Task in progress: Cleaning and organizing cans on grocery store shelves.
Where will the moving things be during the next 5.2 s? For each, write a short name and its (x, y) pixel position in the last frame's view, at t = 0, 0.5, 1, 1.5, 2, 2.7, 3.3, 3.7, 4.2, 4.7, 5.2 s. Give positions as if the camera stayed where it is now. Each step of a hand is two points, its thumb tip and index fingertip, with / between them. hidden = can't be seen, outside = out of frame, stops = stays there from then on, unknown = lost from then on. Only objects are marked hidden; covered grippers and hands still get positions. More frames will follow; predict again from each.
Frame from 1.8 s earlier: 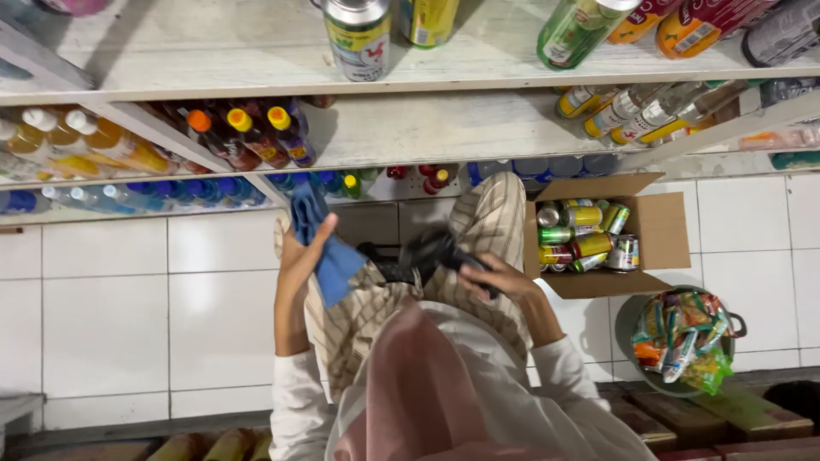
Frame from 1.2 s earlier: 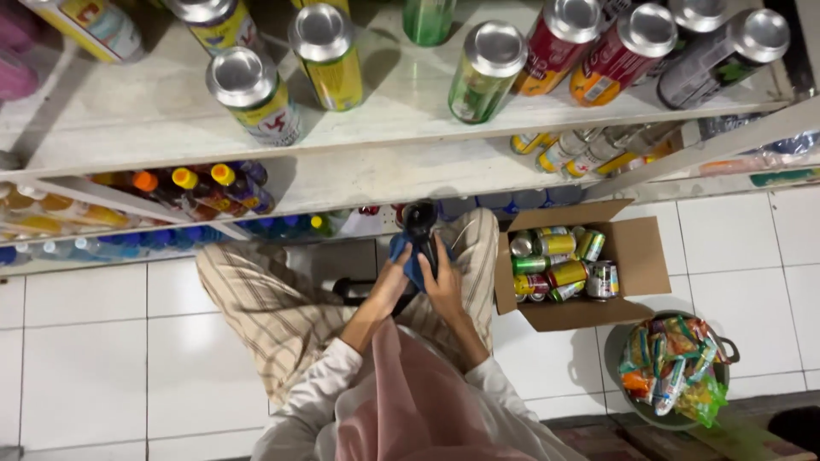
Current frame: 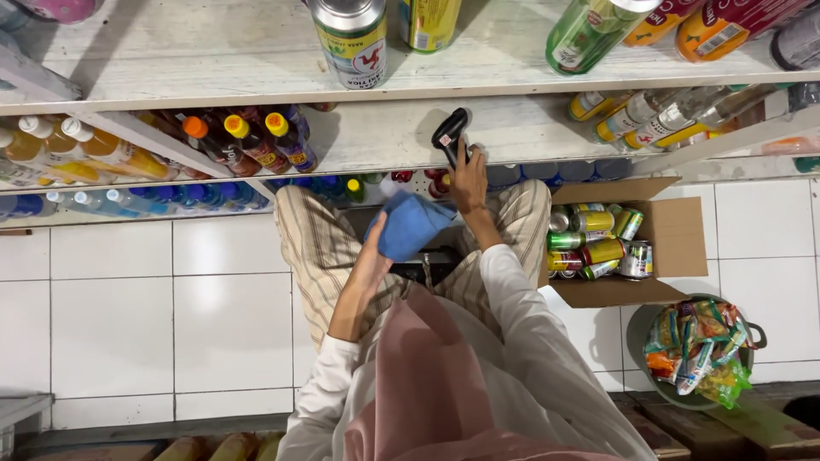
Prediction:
blue cleaning cloth: (413, 224) (413, 210) (436, 224) (431, 219) (453, 230) (515, 251) (461, 223) (475, 231) (481, 250) (474, 251) (489, 257)
left hand: (379, 218)/(392, 213) (390, 209)/(402, 204) (443, 211)/(435, 175) (450, 213)/(445, 201) (455, 215)/(440, 184) (430, 239)/(435, 224) (339, 192)/(332, 178) (339, 172)/(336, 170) (474, 260)/(485, 217) (473, 252)/(477, 212) (454, 278)/(449, 259)
right hand: (448, 165)/(463, 135) (435, 203)/(439, 191) (463, 198)/(451, 188) (473, 202)/(472, 195) (473, 204)/(476, 197) (548, 257)/(562, 231) (580, 246)/(586, 236) (544, 305)/(530, 296) (499, 262)/(497, 250) (494, 256)/(493, 245) (549, 279)/(555, 267)

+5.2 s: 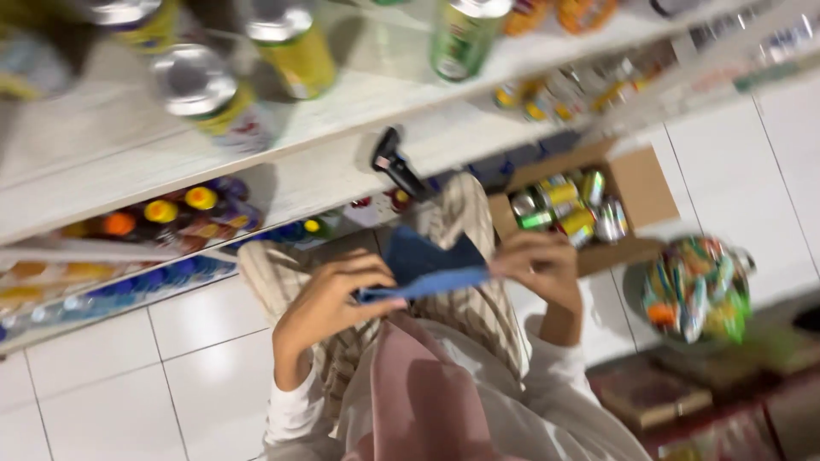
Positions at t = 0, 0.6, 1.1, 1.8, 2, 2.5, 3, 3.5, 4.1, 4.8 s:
blue cleaning cloth: (429, 269) (413, 258) (402, 204) (416, 251) (398, 243) (343, 281) (354, 262) (337, 264) (388, 104) (371, 63)
green-rimmed yellow can with white and red logo: (215, 100) (215, 100) (215, 100) (215, 100) (215, 100) (215, 100) (215, 100) (215, 100) (236, 83) (260, 62)
green-rimmed yellow can: (292, 49) (292, 49) (292, 49) (292, 49) (292, 49) (292, 49) (292, 49) (292, 49) (292, 49) outside
left hand: (398, 301)/(390, 282) (385, 251)/(402, 251) (353, 254)/(359, 252) (312, 241)/(333, 199) (340, 257)/(345, 224) (316, 283)/(319, 258) (318, 280)/(302, 259) (278, 260)/(244, 219) (272, 116)/(164, 69) (292, 89)/(200, 40)
right hand: (494, 273)/(496, 260) (458, 203)/(422, 221) (441, 209)/(439, 208) (471, 220)/(463, 219) (475, 210)/(442, 209) (365, 279)/(346, 254) (365, 254)/(365, 244) (342, 245)/(328, 226) (338, 75)/(371, 7) (327, 31)/outside

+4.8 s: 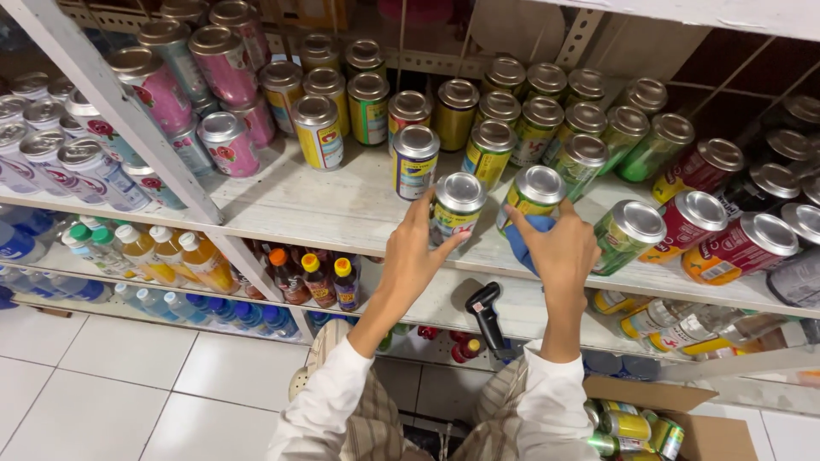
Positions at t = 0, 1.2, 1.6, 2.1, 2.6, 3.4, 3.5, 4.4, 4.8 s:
blue cleaning cloth: (523, 241) (477, 252) stops
green-rimmed yellow can with white and red logo: (455, 210) (473, 201) stops
white and yellow can: (319, 133) (321, 129) (322, 130) (320, 133) (316, 129) (294, 123) (301, 121) (303, 158) (297, 151)
left hand: (469, 235)/(430, 185) (349, 151)/(298, 128) (340, 153)/(306, 125) (342, 163)/(308, 118) (340, 159)/(306, 123) (322, 145)/(269, 114) (325, 150)/(274, 117) (320, 169)/(289, 120) (324, 181)/(267, 137)
right hand: (506, 211)/(553, 207) (457, 233)/(496, 223) stops

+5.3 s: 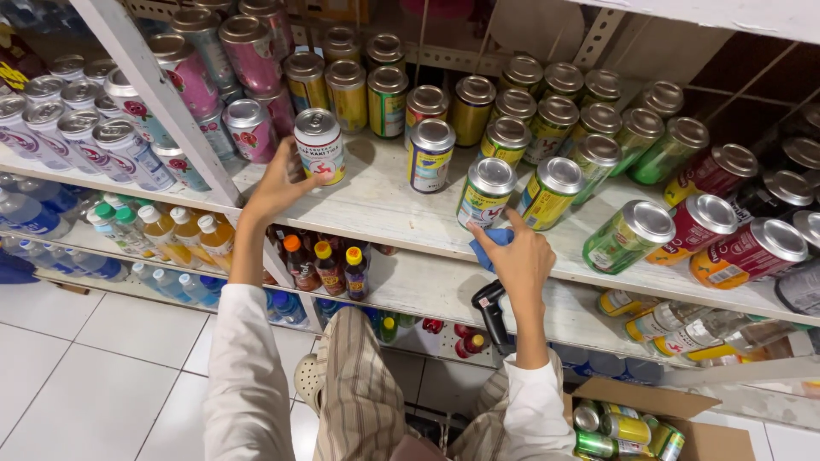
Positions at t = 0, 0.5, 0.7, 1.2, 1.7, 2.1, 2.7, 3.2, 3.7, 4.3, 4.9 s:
blue cleaning cloth: (488, 246) (488, 245) (489, 243) (491, 250) (486, 261) (480, 257) (482, 289) (352, 272) (348, 278) (353, 350) (330, 334)
left hand: (329, 179)/(305, 134) (342, 190)/(311, 144) (339, 185)/(290, 134) (441, 406)/(431, 404) (431, 430)/(425, 420) (407, 378)/(403, 371) (368, 347)/(373, 339) (366, 274)/(377, 231) (350, 270)/(358, 259) (363, 350)/(365, 343) (359, 331)/(342, 330)
right hand: (469, 227)/(505, 214) (472, 227)/(506, 213) (471, 226)/(506, 211) (474, 232)/(491, 239) (474, 245)/(489, 252) (468, 241)/(485, 243) (480, 261)/(483, 266) (362, 279)/(363, 249) (364, 270)/(369, 261) (326, 197)/(367, 135) (302, 190)/(337, 150)

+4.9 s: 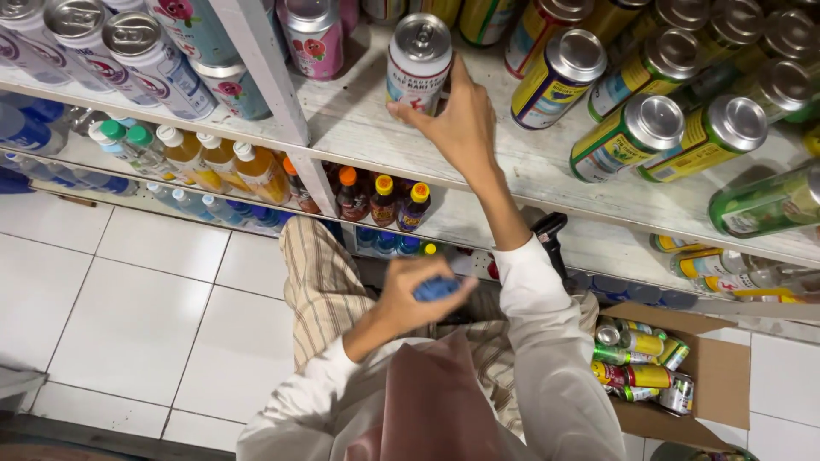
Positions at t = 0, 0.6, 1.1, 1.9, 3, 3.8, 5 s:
blue cleaning cloth: (437, 289) (372, 206) (417, 208) (461, 254) (386, 149) (379, 53) (493, 187)
white and yellow can: (418, 67) (456, 102) (428, 266) (380, 296) (341, 266) (314, 292) (322, 207)
left hand: (471, 288)/(449, 286) (352, 189)/(325, 146) (447, 303)/(433, 216) (416, 273)/(409, 249) (330, 226)/(346, 199) (320, 317)/(319, 227) (322, 204)/(333, 183)
right hand: (390, 110)/(433, 54) (438, 156)/(460, 105) (432, 310)/(427, 214) (474, 252)/(502, 210) (392, 171)/(380, 149) (370, 93)/(372, 53) (496, 204)/(490, 180)

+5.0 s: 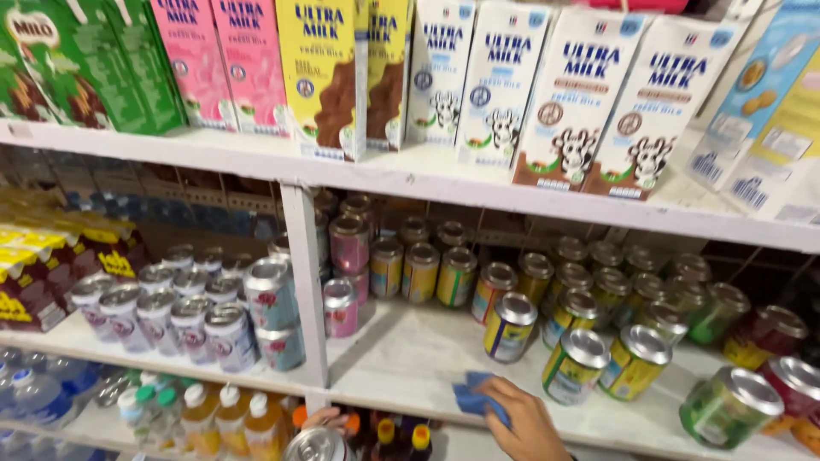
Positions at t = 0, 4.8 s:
blue cleaning cloth: (477, 396) (382, 406)
right hand: (482, 411)/(473, 391) (411, 425)/(374, 405)

